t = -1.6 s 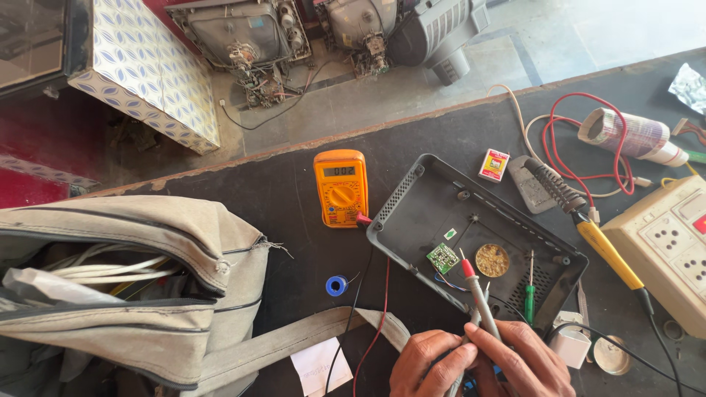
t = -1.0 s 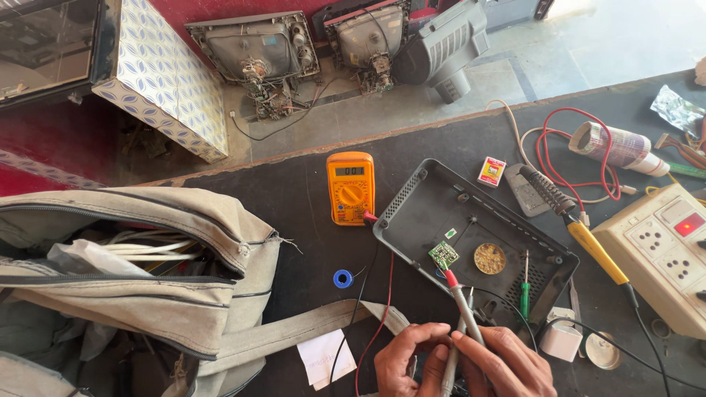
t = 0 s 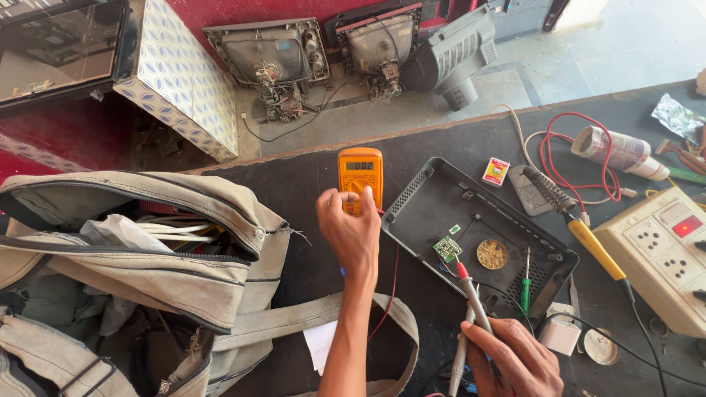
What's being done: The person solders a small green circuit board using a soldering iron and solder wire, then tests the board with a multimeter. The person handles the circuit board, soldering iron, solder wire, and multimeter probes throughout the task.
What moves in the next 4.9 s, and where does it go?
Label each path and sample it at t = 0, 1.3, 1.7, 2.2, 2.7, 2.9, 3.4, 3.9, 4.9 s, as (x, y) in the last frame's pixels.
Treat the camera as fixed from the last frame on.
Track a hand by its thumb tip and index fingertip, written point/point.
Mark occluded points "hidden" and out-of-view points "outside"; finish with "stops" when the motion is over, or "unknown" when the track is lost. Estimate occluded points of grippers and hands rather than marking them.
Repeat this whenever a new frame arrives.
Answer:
grey multimeter probe with red tip: (472, 296) (477, 292) (488, 288) (485, 286) (510, 281) (508, 280) stops
grey multimeter probe with black lead: (461, 351) (470, 345) (479, 341) (479, 330) (438, 287) (439, 282) stops
left hand: (367, 190)/(355, 202) (356, 181)/(359, 192) (406, 245)/(404, 238) (497, 335)/(484, 299) (456, 283)/(445, 268) (456, 278)/(445, 264) (460, 274)/(451, 258) (460, 275)/(453, 259) (462, 278)/(452, 264)
right hand: (466, 339)/(470, 322) (473, 333)/(476, 316) (483, 327)/(486, 311) (484, 325)/(486, 303) (515, 291)/(509, 271) (513, 287)/(506, 270) stops

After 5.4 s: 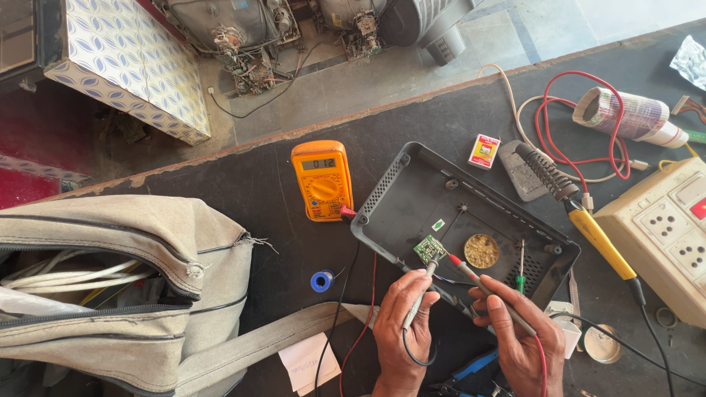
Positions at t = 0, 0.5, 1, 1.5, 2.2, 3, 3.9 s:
grey multimeter probe with red tip: (487, 290) (487, 290) (486, 290) (485, 290) (485, 290) (462, 357) (398, 374)
grey multimeter probe with black lead: (417, 299) (417, 298) (416, 299) (416, 299) (416, 299) (378, 371) (341, 339)
left hand: (436, 294)/(428, 278) (437, 294)/(428, 277) (436, 293)/(427, 277) (435, 293)/(427, 277) (435, 292)/(428, 278) (396, 372)/(386, 352) (349, 372)/(355, 347)
right hand: (494, 298)/(487, 277) (494, 298)/(487, 277) (492, 299)/(486, 277) (491, 298)/(485, 277) (492, 298)/(485, 277) (482, 369)/(475, 358) outside/(402, 385)

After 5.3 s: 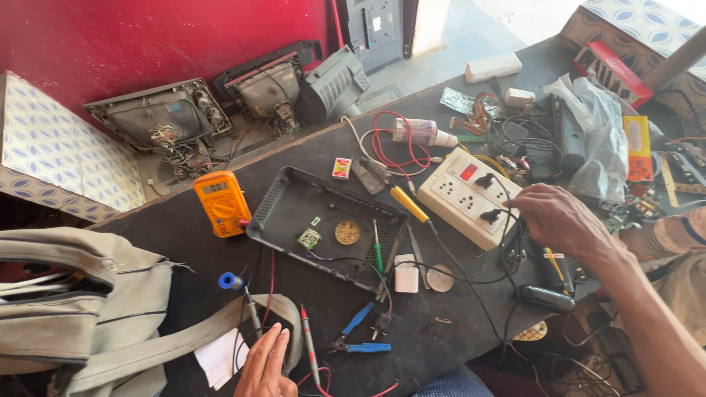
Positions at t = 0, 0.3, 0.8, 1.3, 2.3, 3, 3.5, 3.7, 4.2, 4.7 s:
red USB cable with white connectors: (398, 144) (398, 144) (398, 144) (398, 144) (398, 144) (395, 148) (402, 144) (406, 148) (441, 51) (338, 121)
black power plug with cord: (491, 216) (491, 216) (498, 212) (499, 211) (511, 201) hidden hidden hidden hidden hidden
left hand: (273, 372)/(281, 332) (276, 366)/(289, 332) (286, 345)/(298, 326) (278, 342)/(292, 324) (277, 340)/(288, 315) (281, 332)/(289, 319) (264, 348)/(272, 339) (264, 341)/(272, 331) (270, 338)/(277, 321) (312, 278)/(323, 252)
right hand: (530, 218)/(506, 202) (526, 230)/(501, 203) (499, 219)/(500, 203) (498, 212)/(506, 210) (512, 210)/(519, 200) (417, 159)/(413, 145) (415, 162)/(417, 153) (423, 129)/(431, 124) (491, 37)/(483, 26) (498, 171)/(498, 154)

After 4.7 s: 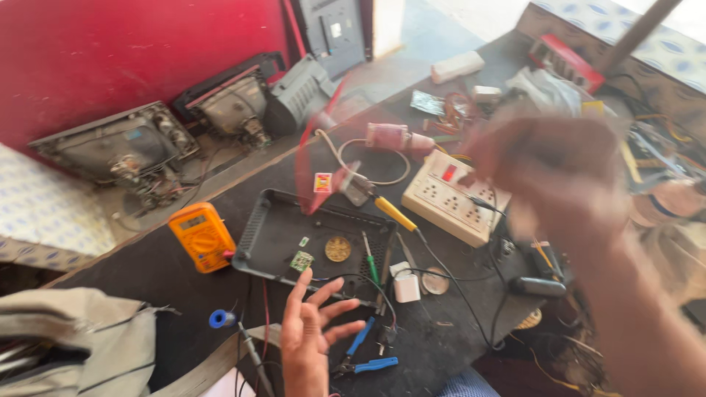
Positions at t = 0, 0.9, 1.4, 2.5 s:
red USB cable with white connectors: (314, 149) (307, 359) outside outside
left hand: (303, 308)/(311, 276) (114, 396)/(109, 373) (325, 352)/(293, 312) (272, 336)/(258, 325)
right hand: (483, 183)/(481, 166) (503, 385)/(514, 394) (346, 352)/(340, 334) (338, 361)/(345, 342)

